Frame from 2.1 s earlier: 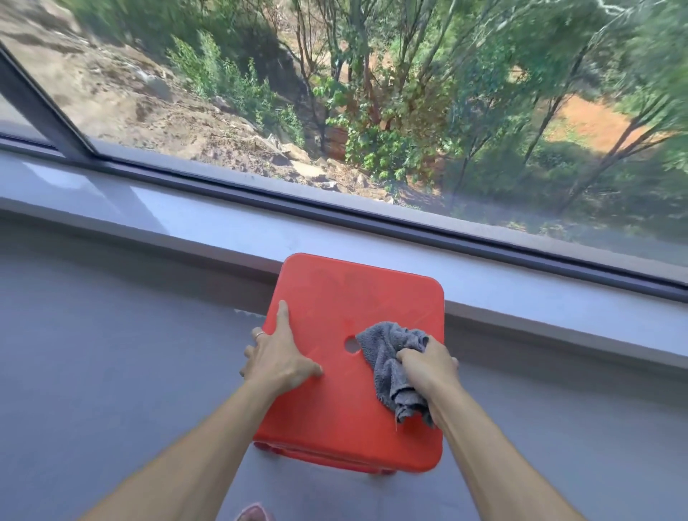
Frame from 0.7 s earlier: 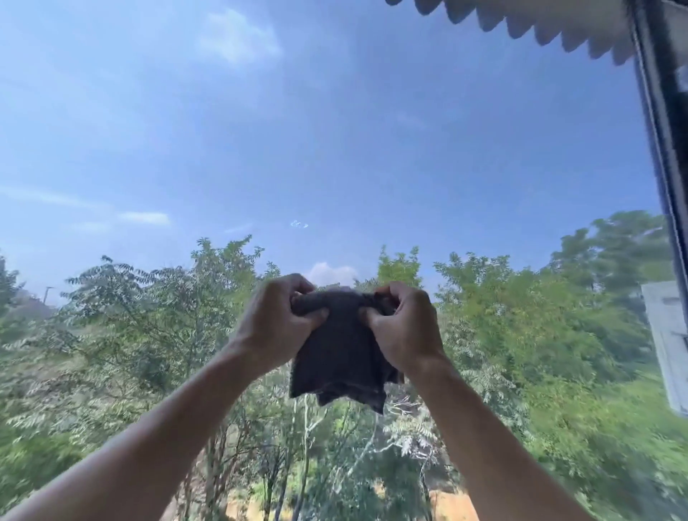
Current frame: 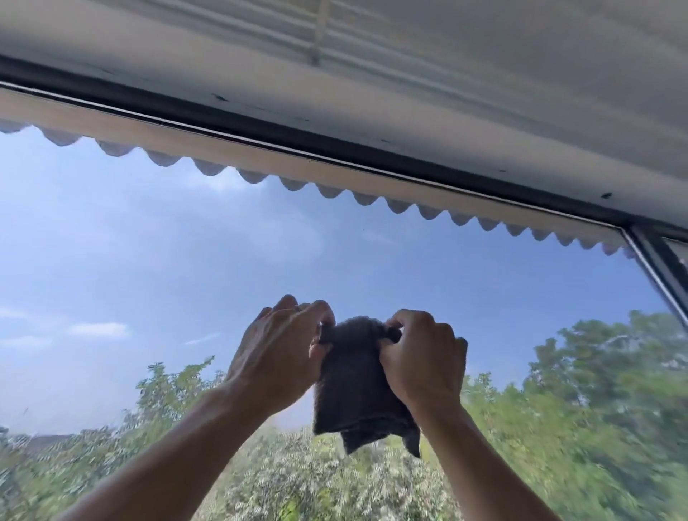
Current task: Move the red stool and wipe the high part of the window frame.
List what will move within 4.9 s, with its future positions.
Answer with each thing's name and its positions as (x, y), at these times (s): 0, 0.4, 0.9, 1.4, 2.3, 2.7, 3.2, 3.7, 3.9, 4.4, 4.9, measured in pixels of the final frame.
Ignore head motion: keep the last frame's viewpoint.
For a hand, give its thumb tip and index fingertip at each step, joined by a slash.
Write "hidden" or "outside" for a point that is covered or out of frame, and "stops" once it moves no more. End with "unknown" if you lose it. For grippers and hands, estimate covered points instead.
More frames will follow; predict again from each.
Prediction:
gray rag: (358, 381) (386, 237) (428, 172) (376, 157) (368, 159) (349, 152) (294, 143) (291, 138) (255, 124) (223, 119) (156, 109)
left hand: (328, 336)/(331, 327) (369, 244)/(363, 223) (332, 208)/(330, 183) (325, 209)/(324, 182) (287, 201)/(283, 166) (253, 200)/(243, 166) (252, 203)/(245, 170) (182, 193)/(171, 158) (144, 189)/(128, 153) (90, 182)/(90, 143) (60, 193)/(59, 151)
right hand: (390, 331)/(386, 322) (387, 223)/(396, 202) (401, 178)/(431, 154) (355, 171)/(365, 143) (340, 162)/(358, 139) (318, 153)/(337, 132) (273, 149)/(281, 122) (268, 142)/(291, 122) (223, 132)/(240, 106) (195, 125)/(214, 100) (134, 118)/(151, 87)

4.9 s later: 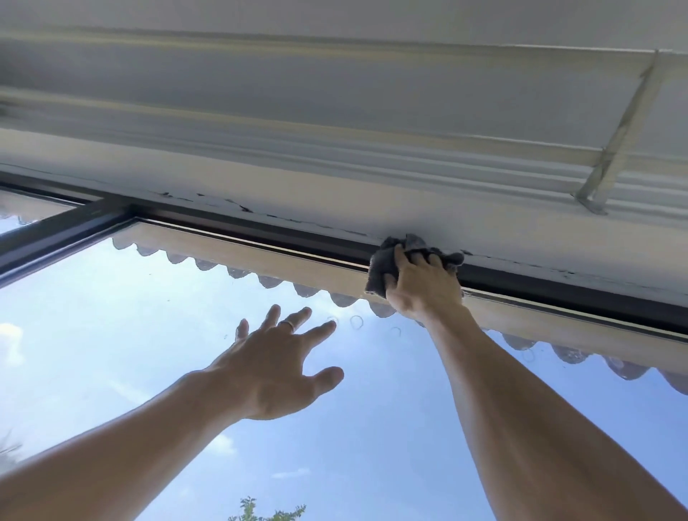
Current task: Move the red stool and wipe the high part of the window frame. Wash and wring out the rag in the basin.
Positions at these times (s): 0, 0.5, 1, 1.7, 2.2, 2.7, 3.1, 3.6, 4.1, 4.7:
gray rag: (409, 264) (398, 262) (394, 263) (405, 261) (434, 333) hidden hidden hidden hidden hidden
left hand: (340, 363)/(338, 312) (325, 376)/(333, 318) (321, 384)/(322, 318) (316, 386)/(318, 318) (378, 365)/(358, 317) unknown
right hand: (390, 274)/(404, 245) (385, 271)/(398, 250) (390, 266)/(395, 257) (377, 275)/(402, 244) (461, 342)/(447, 337) unknown

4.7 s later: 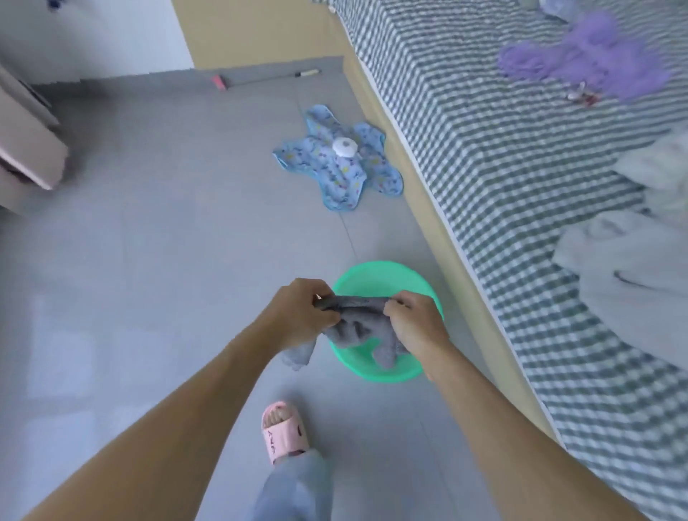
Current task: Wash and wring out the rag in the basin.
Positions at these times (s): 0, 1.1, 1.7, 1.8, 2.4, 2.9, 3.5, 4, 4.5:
gray rag: (355, 324) (378, 311) (379, 316) (379, 311) (380, 309) (374, 305) (372, 310) (374, 306) (376, 300)
left hand: (334, 314)/(337, 308) (375, 314)/(369, 299) (380, 295)/(386, 316) (379, 299)/(375, 312) (381, 296)/(382, 312) (368, 296)/(370, 306) (362, 315)/(361, 304) (379, 317)/(377, 313) (381, 309)/(376, 306)
right hand: (389, 305)/(385, 314) (383, 312)/(387, 297) (387, 285)/(381, 299) (390, 288)/(391, 298) (390, 287)/(384, 295) (379, 293)/(374, 297) (381, 311)/(381, 306) (390, 314)/(380, 285) (377, 299)/(384, 306)

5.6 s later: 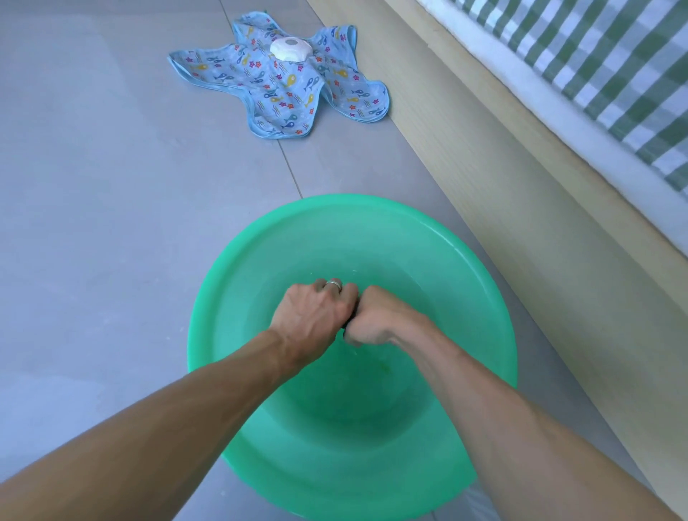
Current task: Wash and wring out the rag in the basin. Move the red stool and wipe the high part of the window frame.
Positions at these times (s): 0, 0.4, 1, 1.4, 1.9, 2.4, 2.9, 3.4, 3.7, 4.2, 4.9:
gray rag: (350, 315) (347, 316) (358, 301) (349, 313) (346, 310) (349, 300) (373, 264) (336, 194) (224, 52) hidden hidden
left hand: (315, 325)/(333, 309) (347, 358)/(339, 341) (353, 291)/(355, 272) (354, 355)/(343, 332) (332, 304)/(331, 301) (339, 302)/(341, 284) (342, 254)/(333, 265) (270, 225)/(263, 183) (149, 83)/outside outside unknown
right hand: (357, 335)/(360, 329) (365, 337)/(353, 302) (360, 316)/(361, 294) (361, 312)/(353, 295) (365, 309)/(358, 300) (354, 312)/(352, 293) (376, 257)/(396, 288) (363, 190)/(359, 226) outside unknown

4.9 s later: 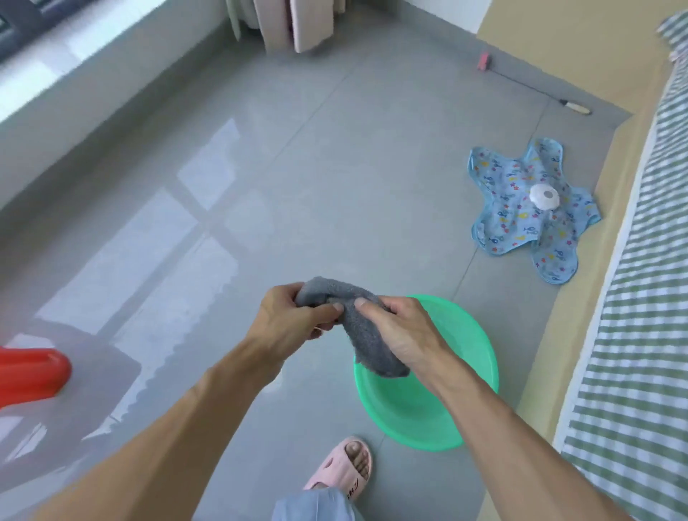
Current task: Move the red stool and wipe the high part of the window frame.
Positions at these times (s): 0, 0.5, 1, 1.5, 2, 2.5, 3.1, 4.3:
red plastic stool: (27, 375) (27, 375) (27, 375) (27, 375) (27, 375) outside outside hidden
gray rag: (358, 320) (11, 380) outside outside outside outside outside hidden
left hand: (339, 312)/(338, 307) outside outside outside outside outside outside unknown
right hand: (353, 303)/(372, 327) (1, 351)/(51, 337) outside outside outside outside outside unknown

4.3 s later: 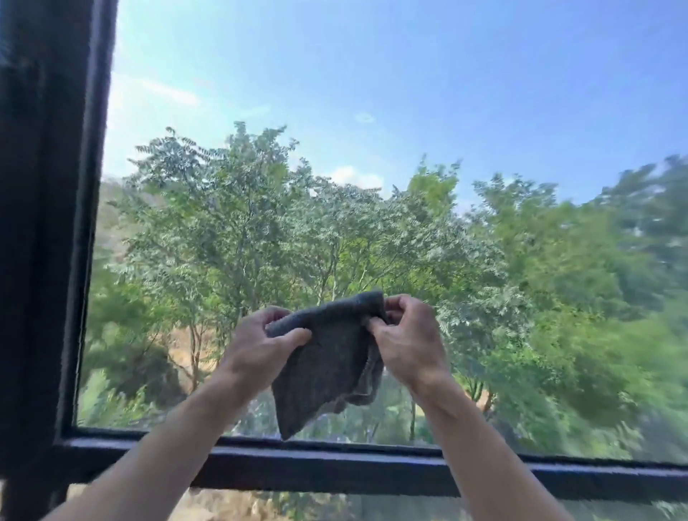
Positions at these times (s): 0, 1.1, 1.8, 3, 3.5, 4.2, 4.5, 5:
gray rag: (328, 357) outside outside outside outside outside outside outside
left hand: (307, 330)/(304, 325) outside outside outside outside outside outside outside
right hand: (365, 315)/(370, 303) outside outside outside outside outside outside outside

